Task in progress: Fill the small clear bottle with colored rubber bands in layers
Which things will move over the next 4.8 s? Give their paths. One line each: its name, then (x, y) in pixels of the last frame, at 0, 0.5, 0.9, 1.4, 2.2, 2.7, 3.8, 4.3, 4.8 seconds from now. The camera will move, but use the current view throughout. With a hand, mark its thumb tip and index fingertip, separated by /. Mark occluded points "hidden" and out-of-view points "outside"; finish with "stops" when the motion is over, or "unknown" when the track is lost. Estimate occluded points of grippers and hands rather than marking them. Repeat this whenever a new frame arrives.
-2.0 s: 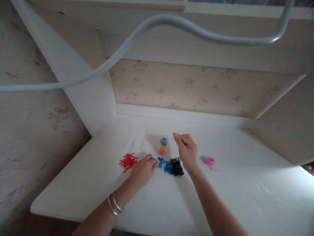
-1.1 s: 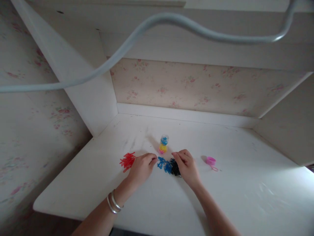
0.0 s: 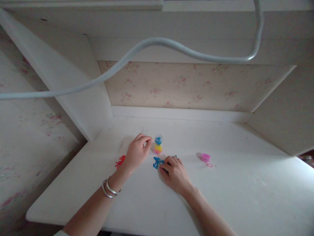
blue rubber band: hidden (165, 152) (160, 133) hidden hidden hidden hidden hidden hidden
blue rubber band: hidden hidden hidden (154, 161) (154, 143) (160, 137) hidden hidden hidden
left hand: (151, 140)/(153, 141) (156, 169)/(157, 166) (154, 166)/(156, 168) (152, 164)/(154, 167) (154, 145)/(154, 146) (159, 136)/(160, 136) (150, 164)/(151, 165) (148, 160)/(149, 162) (149, 159)/(150, 161)
right hand: (161, 168)/(160, 171) (168, 152)/(166, 152) (162, 133)/(161, 134) (169, 144)/(168, 146) (158, 165)/(158, 169) (159, 165)/(160, 169) (164, 161)/(161, 163) (162, 163)/(160, 163) (158, 167)/(159, 166)

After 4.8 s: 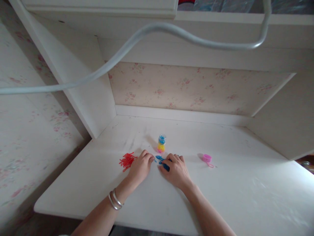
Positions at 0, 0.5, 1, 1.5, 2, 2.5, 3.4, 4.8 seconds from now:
blue rubber band: (156, 161) (156, 160) (156, 159) (161, 137) (161, 136) hidden hidden hidden
blue rubber band: hidden hidden hidden hidden hidden (168, 151) (163, 134) hidden
left hand: (153, 158)/(154, 159) (153, 157)/(154, 159) (154, 156)/(154, 159) (158, 136)/(160, 138) (159, 134)/(160, 135) (158, 158)/(160, 157) (160, 162)/(160, 162) (158, 146)/(158, 148)
right hand: (162, 165)/(162, 165) (162, 164)/(161, 165) (164, 161)/(162, 163) (164, 161)/(162, 162) (165, 161)/(163, 162) (171, 151)/(169, 152) (165, 131)/(164, 133) (169, 164)/(165, 165)

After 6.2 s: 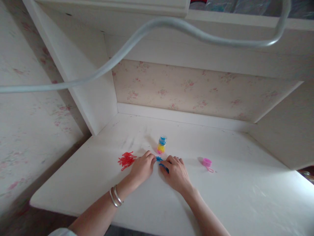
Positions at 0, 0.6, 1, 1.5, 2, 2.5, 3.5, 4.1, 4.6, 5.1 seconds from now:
blue rubber band: (156, 159) (164, 136) hidden hidden hidden hidden hidden hidden hidden hidden
blue rubber band: hidden hidden hidden (171, 153) (165, 135) (164, 134) hidden hidden hidden hidden
blue rubber band: hidden hidden hidden hidden hidden hidden hidden (170, 156) (166, 135) hidden
left hand: (154, 159)/(155, 162) (162, 136)/(162, 137) (160, 136)/(161, 137) (160, 167)/(161, 166) (158, 164)/(159, 166) (157, 162)/(157, 164) (162, 134)/(162, 136) (158, 149)/(159, 150) (156, 159)/(157, 160) (156, 155)/(158, 157)
right hand: (163, 166)/(161, 165) (165, 165)/(163, 167) (167, 163)/(165, 165) (174, 152)/(171, 154) (167, 133)/(166, 134) (166, 131)/(165, 133) (168, 167)/(166, 171) (173, 156)/(170, 158) (169, 134)/(167, 136) (173, 150)/(170, 152)

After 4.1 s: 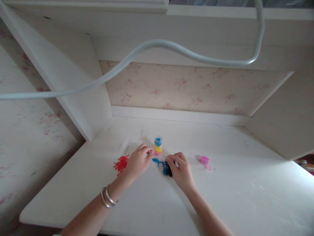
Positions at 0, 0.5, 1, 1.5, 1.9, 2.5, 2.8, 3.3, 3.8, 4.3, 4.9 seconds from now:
blue rubber band: (165, 157) (160, 136) hidden hidden hidden hidden hidden hidden hidden hidden hidden
blue rubber band: hidden hidden (153, 156) (154, 141) (157, 139) hidden hidden hidden hidden hidden hidden
blue rubber band: hidden hidden hidden hidden hidden hidden (162, 144) (159, 138) hidden hidden hidden
blue rubber band: hidden hidden hidden hidden hidden hidden hidden hidden (150, 154) (153, 139) (161, 139)
left hand: (153, 151)/(154, 152) (152, 161)/(153, 161) (151, 157)/(153, 158) (152, 142)/(154, 142) (155, 138)/(156, 139) (151, 140)/(153, 140) (155, 165)/(153, 162) (149, 160)/(149, 161) (147, 155)/(148, 156) (152, 141)/(151, 139) (159, 136)/(161, 137)
right hand: (169, 157)/(166, 159) (162, 135)/(161, 136) (168, 150)/(166, 153) (161, 164)/(159, 168) (164, 163)/(161, 165) (168, 158)/(165, 159) (168, 145)/(164, 145) (162, 135)/(160, 136) (161, 162)/(159, 163) (161, 162)/(159, 166) (166, 156)/(163, 157)

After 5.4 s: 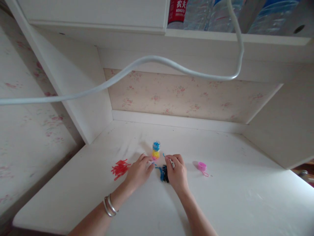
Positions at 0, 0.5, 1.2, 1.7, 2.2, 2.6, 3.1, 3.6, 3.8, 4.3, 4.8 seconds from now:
blue rubber band: (163, 155) (160, 156) (157, 142) hidden hidden hidden hidden hidden hidden hidden hidden
blue rubber band: hidden hidden hidden hidden hidden hidden (151, 164) (148, 156) (151, 146) (156, 143) hidden
left hand: (152, 164)/(153, 161) (150, 165)/(151, 167) (149, 166)/(150, 168) (150, 164)/(149, 166) (150, 164)/(149, 166) (149, 164)/(149, 166) (148, 163)/(148, 165) (146, 153)/(146, 156) (150, 146)/(151, 147) (154, 140)/(155, 142) (150, 157)/(151, 160)
right hand: (168, 158)/(165, 158) (165, 159)/(162, 159) (159, 140)/(157, 143) (160, 151)/(159, 143) (159, 148)/(157, 142) (156, 144)/(155, 140) (160, 144)/(160, 140) (159, 168)/(157, 166) (159, 168)/(158, 171) (162, 164)/(159, 165) (167, 149)/(164, 148)

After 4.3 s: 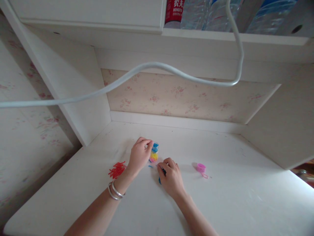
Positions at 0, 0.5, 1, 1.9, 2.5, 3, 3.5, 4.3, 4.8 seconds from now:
blue rubber band: hidden (162, 150) (153, 143) hidden hidden hidden hidden hidden hidden
blue rubber band: (150, 167) (150, 167) (150, 167) (148, 159) (155, 143) hidden hidden hidden hidden
blue rubber band: hidden hidden hidden hidden hidden (159, 171) (163, 163) (154, 143) hidden
left hand: (152, 142)/(153, 143) (148, 159)/(149, 162) (148, 168)/(148, 169) (147, 158)/(148, 160) (153, 142)/(154, 143) (147, 148)/(148, 149) (147, 162)/(149, 161) (143, 158)/(143, 160) (143, 158)/(144, 160)
right hand: (160, 166)/(157, 167) (165, 151)/(162, 150) (155, 142)/(153, 141) (165, 161)/(164, 163) (161, 180)/(161, 180) (161, 172)/(160, 177) (166, 163)/(164, 165) (156, 140)/(155, 144) (158, 141)/(158, 140)

